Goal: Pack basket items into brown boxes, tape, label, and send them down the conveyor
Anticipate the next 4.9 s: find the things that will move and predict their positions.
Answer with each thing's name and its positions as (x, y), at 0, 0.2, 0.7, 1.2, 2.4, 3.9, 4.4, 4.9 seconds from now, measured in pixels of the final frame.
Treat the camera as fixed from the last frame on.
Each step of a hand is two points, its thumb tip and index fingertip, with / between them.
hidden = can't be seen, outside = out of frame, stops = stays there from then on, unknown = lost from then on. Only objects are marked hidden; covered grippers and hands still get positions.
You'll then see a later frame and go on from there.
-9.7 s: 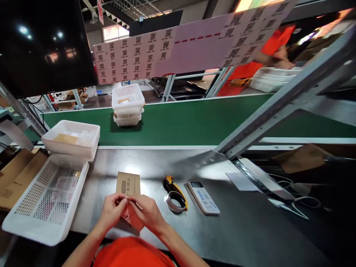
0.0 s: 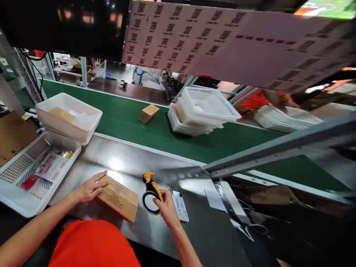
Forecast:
brown cardboard box: (118, 197) (115, 199) (110, 202) (109, 201) (115, 203) (106, 203) (110, 200) (114, 196)
yellow tape dispenser: (152, 193) (125, 196) (125, 197) (129, 203) (120, 196) (163, 201) stops
pink and white printed card: (52, 166) (52, 166) (52, 166) (52, 166) (52, 166) (52, 166) (52, 166) (49, 158)
left hand: (101, 189)/(109, 182) (102, 190)/(109, 183) (108, 180)/(115, 188) (95, 173)/(96, 178) (112, 171)/(110, 181) (96, 178)/(99, 189) (75, 187)/(83, 185) (39, 155)/(41, 155)
right hand: (155, 197)/(155, 189) (135, 204)/(126, 189) (138, 208)/(123, 191) (136, 215)/(122, 195) (128, 209)/(119, 193) (146, 193)/(141, 194) unknown

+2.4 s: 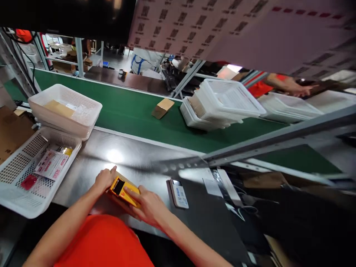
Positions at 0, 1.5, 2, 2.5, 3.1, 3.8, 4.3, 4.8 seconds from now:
brown cardboard box: (120, 197) (110, 197) (113, 193) (117, 189) stops
yellow tape dispenser: (126, 192) (166, 194) stops
pink and white printed card: (52, 164) (52, 164) (52, 164) (49, 157) (115, 187) hidden hidden hidden
yellow and blue packets: (67, 151) (67, 151) (67, 151) (67, 151) (67, 151) (56, 161) (57, 175) (58, 172)
left hand: (116, 167)/(114, 177) (100, 175)/(103, 186) (79, 186)/(87, 184) (38, 155)/(40, 155) (80, 178)/(84, 170) (59, 165)/(60, 156) (48, 187)/(55, 168) (48, 173)/(56, 168)
right hand: (135, 206)/(125, 190) (151, 187)/(145, 188) unknown

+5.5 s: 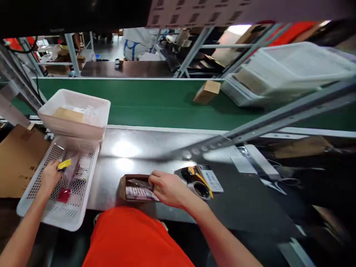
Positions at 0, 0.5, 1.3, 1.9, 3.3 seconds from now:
brown cardboard box: (139, 189) (141, 186) (147, 191) (146, 191) (142, 190)
small red packet: (64, 195) (64, 195) (63, 199) (147, 190) hidden
yellow and blue packets: (63, 165) (156, 195) (134, 194) (151, 197) hidden
left hand: (59, 169)/(63, 165) (146, 197)/(151, 188) (66, 187)/(67, 184) (137, 187)/(135, 184) (132, 194)/(138, 185)
right hand: (156, 187)/(151, 188) (172, 195)/(163, 186) (145, 198)/(142, 200) (172, 198)/(171, 186) unknown

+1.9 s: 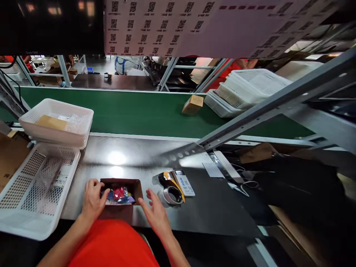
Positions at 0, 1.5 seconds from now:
left hand: (109, 190)/(108, 187) (107, 198)/(113, 189)

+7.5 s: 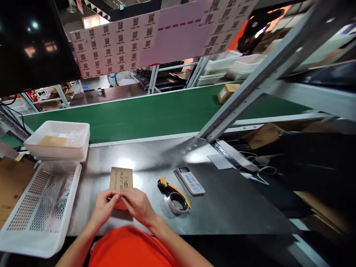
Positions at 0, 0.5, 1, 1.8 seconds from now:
white shipping label: (121, 203) (118, 212) (117, 215) (118, 194)
left hand: (120, 194)/(122, 197) (118, 200)/(120, 203) (116, 199)/(116, 206) (94, 218)/(91, 222)
right hand: (121, 196)/(117, 197) (119, 200)/(117, 203) (118, 200)/(116, 205) (127, 181)/(126, 182)

